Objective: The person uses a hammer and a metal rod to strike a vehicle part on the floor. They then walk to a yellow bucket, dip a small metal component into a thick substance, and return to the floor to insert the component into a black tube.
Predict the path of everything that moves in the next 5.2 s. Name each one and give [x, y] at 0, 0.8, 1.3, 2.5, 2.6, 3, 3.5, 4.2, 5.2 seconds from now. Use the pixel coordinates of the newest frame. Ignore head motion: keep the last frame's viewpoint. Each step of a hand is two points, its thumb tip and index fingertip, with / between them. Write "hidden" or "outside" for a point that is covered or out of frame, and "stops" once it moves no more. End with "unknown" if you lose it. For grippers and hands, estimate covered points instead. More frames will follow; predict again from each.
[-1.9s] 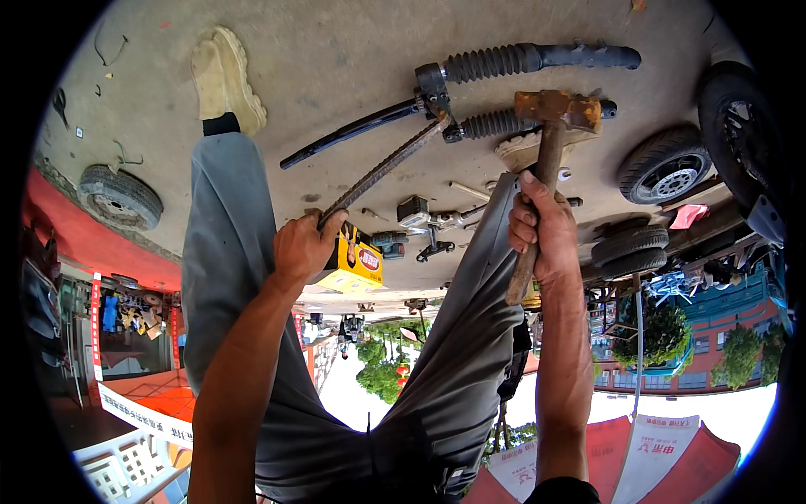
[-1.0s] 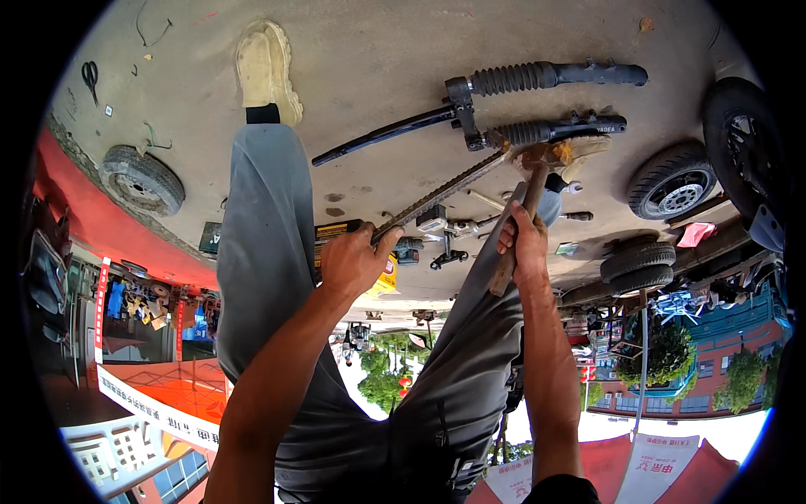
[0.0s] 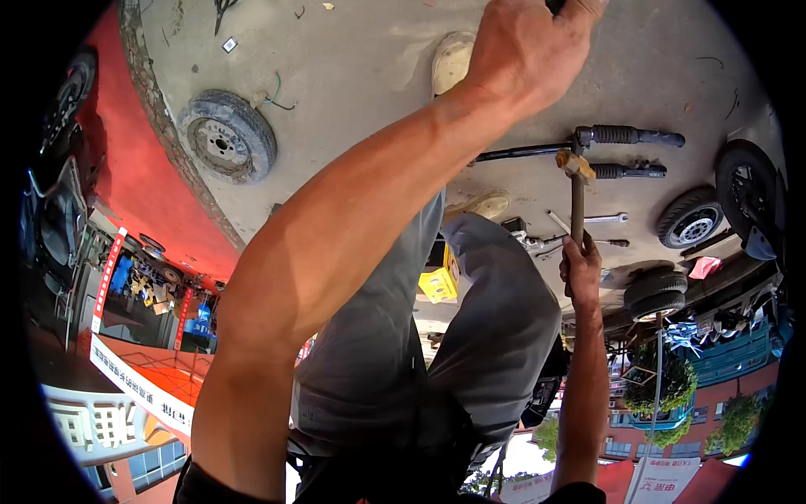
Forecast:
wooden-handled hammer: [578, 204] [493, 195] [470, 203] [470, 203] [470, 203] [470, 203] hidden hidden hidden
long ribbed metal rod: [555, 6] [556, 40] outside [465, 202] [465, 202] [465, 202] hidden hidden hidden
small tapered roller bearing: hidden [365, 218] [365, 218] [347, 333] [330, 347] [269, 368] [190, 345] [130, 314] [137, 312]
left hand: [634, 34]/[595, 53] [556, 64]/[539, 40] outside [394, 354]/[412, 336] [399, 392]/[421, 377] [358, 436]/[374, 429] [256, 405]/[263, 401] [187, 349]/[189, 346] [179, 323]/[182, 322]
right hand: [568, 238]/[569, 244] [456, 195]/[450, 187] [337, 206]/[336, 205] [343, 352]/[346, 343] [325, 366]/[329, 357] [265, 385]/[269, 380] [187, 363]/[189, 356] [131, 324]/[130, 321] [136, 318]/[137, 316]

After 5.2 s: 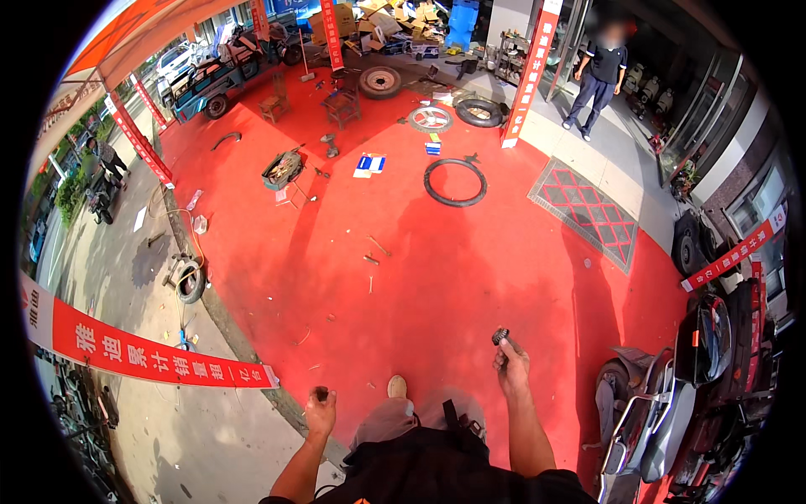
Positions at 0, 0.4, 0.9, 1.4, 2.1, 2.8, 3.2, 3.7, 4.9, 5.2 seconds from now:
small tapered roller bearing: [500, 336] [481, 212] [498, 123] [490, 88] [492, 54] [515, 50] [513, 55] [509, 56] [508, 52] [508, 49]
left hand: [333, 393]/[326, 392] [336, 265]/[328, 266] [362, 265]/[356, 273] [402, 100]/[397, 101] [429, 96]/[428, 98] [484, 59]/[484, 59] [518, 60]/[517, 59] [520, 64]/[519, 66] [497, 55]/[497, 55] [490, 51]/[490, 52]
right hand: [504, 340]/[501, 339] [483, 213]/[482, 214] [500, 121]/[499, 123] [490, 86]/[489, 87] [493, 51]/[492, 53] [515, 48]/[514, 48] [514, 52]/[513, 52] [511, 54]/[510, 56] [508, 48]/[506, 48] [507, 45]/[506, 48]

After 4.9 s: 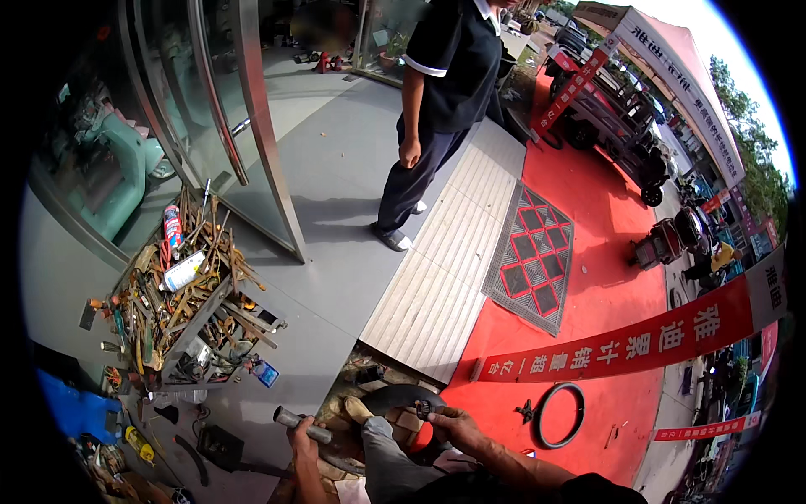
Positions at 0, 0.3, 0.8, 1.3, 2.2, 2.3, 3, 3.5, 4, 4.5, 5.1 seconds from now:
small tapered roller bearing: [422, 408] [529, 416] [635, 430] [649, 439] [694, 360] [701, 354] [716, 352] [723, 343] [733, 334] [735, 337] [736, 344]
short grey metal pipe: [302, 425] [355, 461] [453, 452] [526, 433] [622, 374] [638, 368] [687, 290] [716, 281] [728, 319] [734, 330] [735, 338]
left hand: [309, 418]/[305, 416] [370, 460]/[365, 458] [479, 461]/[471, 457] [531, 438]/[524, 434] [626, 380]/[619, 375] [642, 374]/[635, 367] [687, 294]/[686, 292] [716, 285]/[715, 283] [728, 319]/[729, 319] [733, 330]/[735, 332] [734, 337]/[736, 339]
right hand: [430, 415]/[430, 421] [533, 423]/[525, 422] [636, 435]/[631, 432] [649, 442]/[647, 440] [695, 361]/[693, 360] [702, 355]/[699, 355] [716, 352]/[715, 353] [723, 342]/[722, 343] [734, 335]/[732, 335] [735, 337]/[734, 338] [736, 344]/[735, 345]

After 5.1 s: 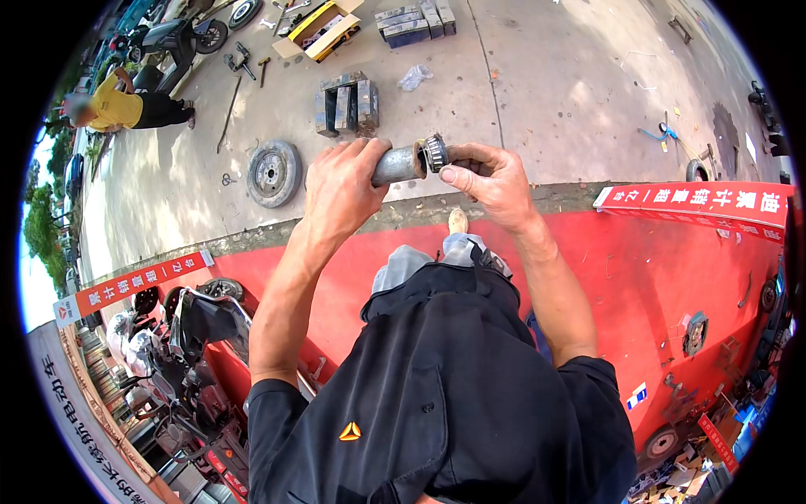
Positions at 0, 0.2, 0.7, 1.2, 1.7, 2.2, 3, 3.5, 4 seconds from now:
small tapered roller bearing: [435, 154] [481, 118] [426, 133] [330, 145] [302, 147] [319, 163] [477, 296] [546, 431] [569, 469]
short grey metal pipe: [382, 169] [372, 155] [297, 112] [263, 126] [258, 133] [272, 137] [267, 185] [383, 245] [575, 319]
left hand: [379, 178]/[383, 150] [390, 169]/[378, 138] [271, 89]/[306, 92] [243, 107]/[275, 105] [236, 116]/[271, 114] [251, 120]/[276, 113] [262, 171]/[270, 172] [399, 242]/[395, 232] [582, 333]/[580, 318]
right hand: [446, 170]/[442, 154] [494, 139]/[485, 117] [446, 142]/[440, 153] [337, 155]/[334, 151] [297, 161]/[307, 149] [332, 177]/[329, 181] [484, 314]/[476, 312] [543, 438]/[539, 434] [565, 475]/[563, 472]

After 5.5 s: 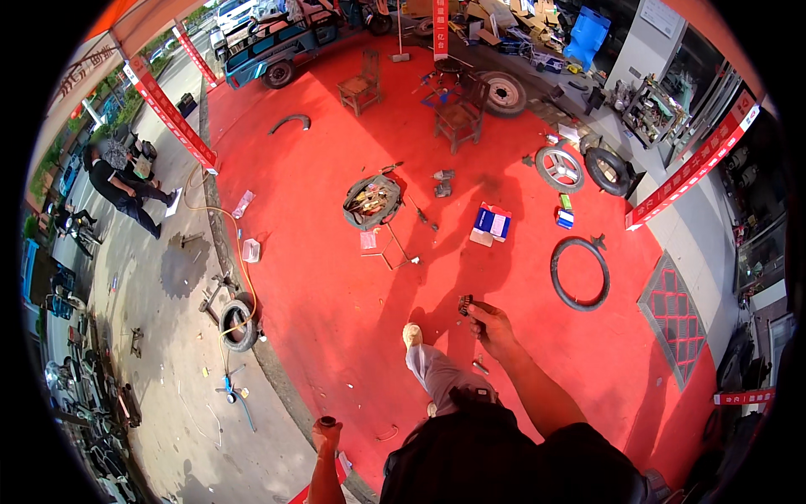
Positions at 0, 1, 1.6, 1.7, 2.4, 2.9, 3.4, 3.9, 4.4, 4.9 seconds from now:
small tapered roller bearing: [466, 305] [209, 200] [141, 304] [139, 321] [130, 419] [111, 458] [107, 464] hidden hidden hidden
short grey metal pipe: [327, 426] [245, 367] [233, 428] [231, 438] [228, 491] [198, 497] outside outside outside hidden
left hand: [341, 426]/[333, 424] [248, 357]/[250, 365] [254, 406]/[259, 408] [243, 415]/[248, 416] [225, 488]/[232, 491] [192, 489]/[197, 492] outside outside outside unknown
right hand: [470, 306]/[466, 306] [212, 195]/[214, 198] [141, 300]/[144, 301] [139, 319]/[142, 318] [129, 417]/[132, 417] [110, 456]/[111, 456] [106, 462]/[107, 463] unknown

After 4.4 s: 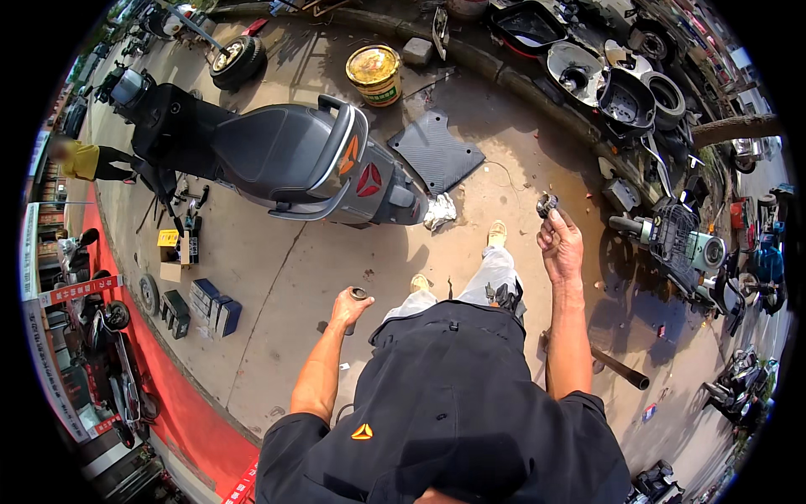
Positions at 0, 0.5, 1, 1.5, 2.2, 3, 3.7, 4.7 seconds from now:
small tapered roller bearing: [548, 205] [568, 73] outside outside [381, 25] [384, 33] [377, 60] [393, 88]
short grey metal pipe: [355, 306] [418, 209] [370, 85] [336, 74] [331, 69] [318, 67] [315, 114] [327, 116]
round yellow bucket lid: [373, 64] [373, 64] [373, 64] [373, 64] [371, 64] [351, 67] [348, 104] [354, 91]
left hand: [373, 299]/[361, 298] [414, 173]/[417, 196] [359, 66]/[368, 77] [339, 58]/[340, 68] [352, 62]/[349, 61] [329, 68]/[326, 64] [322, 109]/[316, 115] [323, 103]/[320, 107]
right hand: [554, 211]/[550, 210] [574, 75]/[569, 76] outside outside [383, 22]/[385, 23] [385, 30]/[387, 34] [376, 56]/[383, 59] [394, 86]/[394, 86]

